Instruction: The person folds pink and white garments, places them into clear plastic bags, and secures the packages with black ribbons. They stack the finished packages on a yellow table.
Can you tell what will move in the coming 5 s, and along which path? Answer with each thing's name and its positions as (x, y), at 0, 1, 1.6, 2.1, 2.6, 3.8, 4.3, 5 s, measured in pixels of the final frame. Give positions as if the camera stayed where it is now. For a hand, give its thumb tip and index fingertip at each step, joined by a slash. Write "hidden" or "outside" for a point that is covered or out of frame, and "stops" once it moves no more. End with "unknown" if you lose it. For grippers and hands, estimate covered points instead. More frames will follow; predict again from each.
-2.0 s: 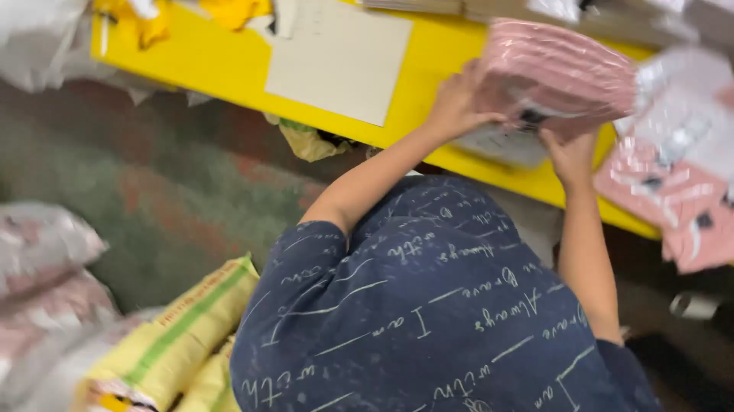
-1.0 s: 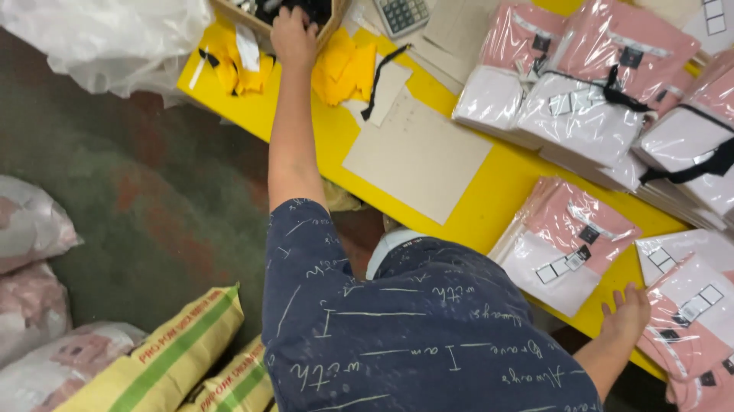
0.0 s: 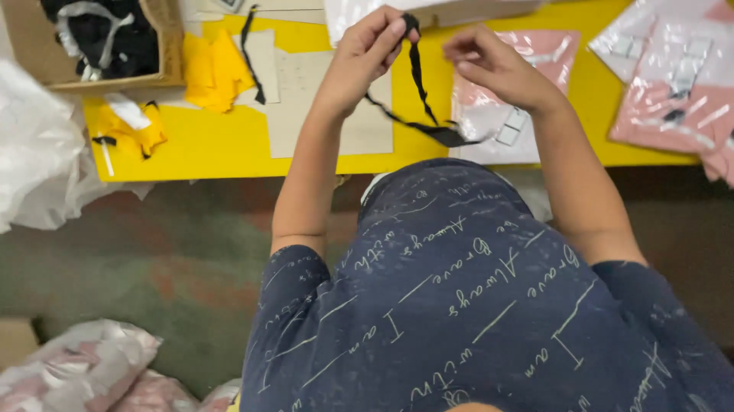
black ribbon: (431, 121) (495, 163) (407, 130) (443, 99) (470, 88) (498, 80) (540, 60) (552, 67)
left hand: (404, 25)/(413, 40) (445, 155)/(446, 136) (447, 136)/(449, 132) (438, 92)/(426, 95) (397, 57)/(402, 70) (512, 41)/(507, 55) (555, 51)/(560, 41) (544, 73)/(555, 59)
right hand: (457, 67)/(449, 48) (552, 158)/(552, 135) (549, 133)/(551, 126) (567, 95)/(568, 92) (647, 74)/(642, 80) (658, 55)/(656, 53) (525, 68)/(517, 62) (563, 71)/(556, 64)

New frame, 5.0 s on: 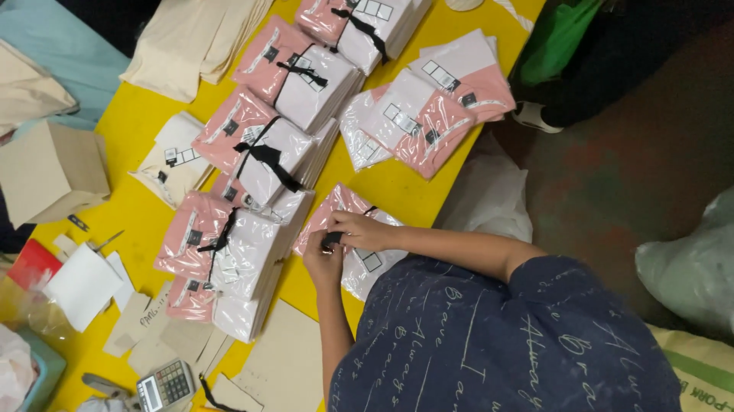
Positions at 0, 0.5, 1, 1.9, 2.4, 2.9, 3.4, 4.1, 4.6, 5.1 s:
left hand: (338, 239)/(331, 233) (343, 233)/(335, 232) (312, 287)/(315, 293) (324, 265)/(323, 275) (322, 225)/(326, 231) (345, 237)/(336, 239) (332, 240)/(330, 246) (340, 240)/(333, 243) (339, 238)/(332, 241) (332, 241)/(328, 244)
right hand: (335, 240)/(329, 241) (334, 196)/(342, 212) (362, 211)/(361, 209) (346, 215)/(357, 211) (338, 229)/(336, 229) (351, 235)/(344, 232) (357, 227)/(344, 230) (356, 228)/(353, 229) (336, 235)/(340, 232) (317, 215)/(322, 223)

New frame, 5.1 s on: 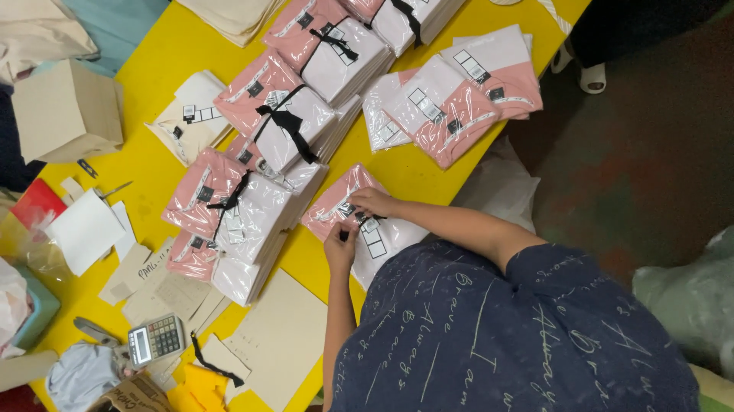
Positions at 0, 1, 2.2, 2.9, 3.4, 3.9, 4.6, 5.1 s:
black ribbon: (358, 219) (361, 220) (370, 217) (371, 224) (371, 225) (357, 235) stops
right hand: (347, 199)/(350, 208) (367, 226)/(371, 220) (379, 222)/(379, 217) (380, 226)/(379, 222) (380, 235)/(382, 229) (348, 243)/(350, 243) (361, 233)/(356, 236) (360, 229)/(353, 230)

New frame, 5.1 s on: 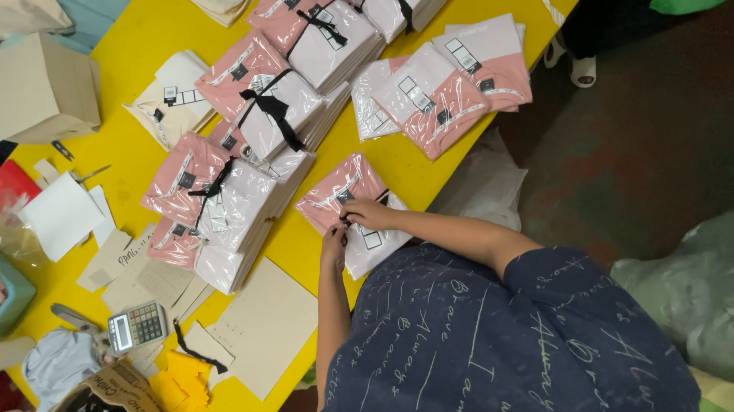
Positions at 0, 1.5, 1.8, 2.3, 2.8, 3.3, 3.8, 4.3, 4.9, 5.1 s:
stack of bagged pink and white shirts: (356, 214) (356, 214) (356, 214) (356, 214) (356, 214) (356, 214) (334, 187) (334, 186) stops
black ribbon: (345, 222) (351, 201) (349, 198) (352, 195) (353, 200) (352, 215) (352, 219) (345, 222) (356, 214) (363, 216)
left hand: (342, 223)/(345, 225) (350, 220)/(344, 216) (350, 214)/(342, 212) (349, 209)/(344, 206) (350, 217)/(344, 218) (313, 220)/(306, 222) (296, 232)/(291, 218) (308, 215)/(298, 209) (345, 231)/(290, 223) (349, 225)/(308, 212)
right hand: (345, 217)/(338, 218) (342, 213)/(342, 211) (344, 206)/(345, 209) (346, 201)/(349, 208) (347, 213)/(354, 218) (368, 185)/(373, 179) (370, 172)/(361, 159) (342, 220)/(324, 198) (373, 195)/(381, 141) (373, 195)/(365, 171)

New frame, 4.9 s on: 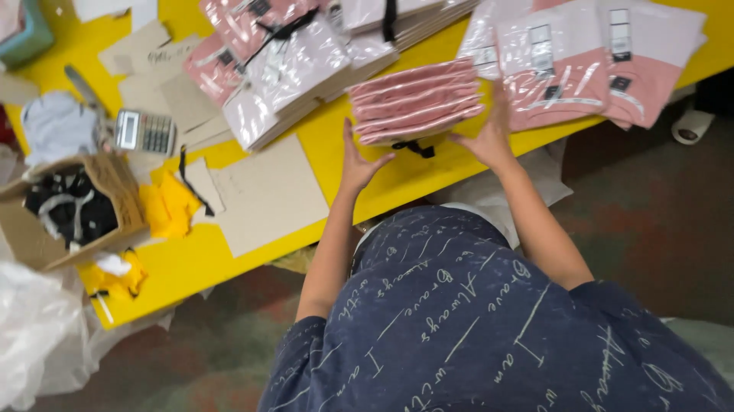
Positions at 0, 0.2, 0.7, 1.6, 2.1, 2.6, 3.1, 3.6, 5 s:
stack of bagged pink and white shirts: (415, 105) (409, 110) (465, 56) outside outside outside hidden hidden hidden
black ribbon: (414, 147) (414, 151) (453, 96) outside outside hidden hidden hidden hidden
black ribbon: hidden hidden hidden hidden hidden hidden hidden (33, 232) (434, 131)
left hand: (395, 157)/(344, 117) (397, 152)/(364, 116) (422, 62)/(421, 60) (435, 144)/(432, 92) (450, 140)/(438, 90) (447, 139)/(432, 90) (345, 154)/(342, 147) (115, 209)/(111, 199) (363, 151)/(369, 156)
right hand: (443, 137)/(489, 85) (436, 136)/(444, 107) (581, 119)/(526, 85) outside outside outside (429, 162)/(410, 140) (408, 160)/(411, 135) (482, 96)/(474, 99)

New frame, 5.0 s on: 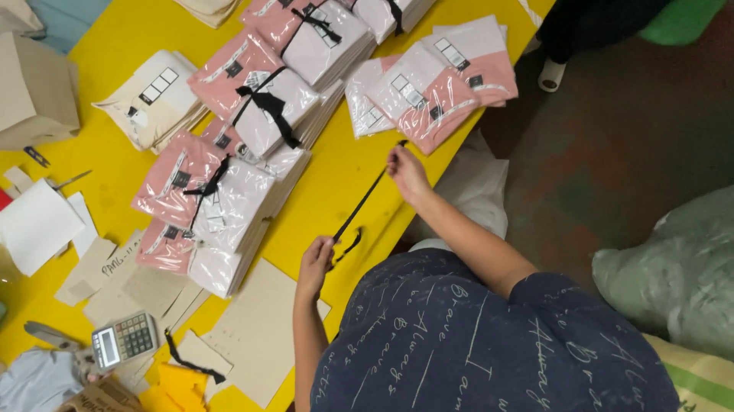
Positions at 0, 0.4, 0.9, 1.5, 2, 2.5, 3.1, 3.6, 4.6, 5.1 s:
black ribbon: (359, 206) (386, 171) (381, 180) (375, 190) stops
bagged pink and white shirt: (420, 96) (420, 96) (420, 96) (420, 96) (423, 102) (463, 56) (371, 117) (351, 200) (364, 217) (366, 214)
left hand: (331, 240)/(339, 240) (301, 259)/(308, 263) (287, 271)/(290, 276) (299, 272)/(285, 268) (356, 248)/(329, 236) (354, 246)/(327, 235) (355, 246)/(326, 237) (354, 244)/(328, 234) (351, 232)/(350, 215) (297, 233)/(297, 223)
right hand: (395, 147)/(390, 152) (435, 121)/(424, 125) (437, 114)/(428, 119) (412, 131)/(417, 130) (446, 123)/(447, 131) (481, 57)/(483, 50) (407, 154)/(410, 141) (386, 213)/(387, 204) (379, 199)/(367, 186) (366, 190)/(360, 172)

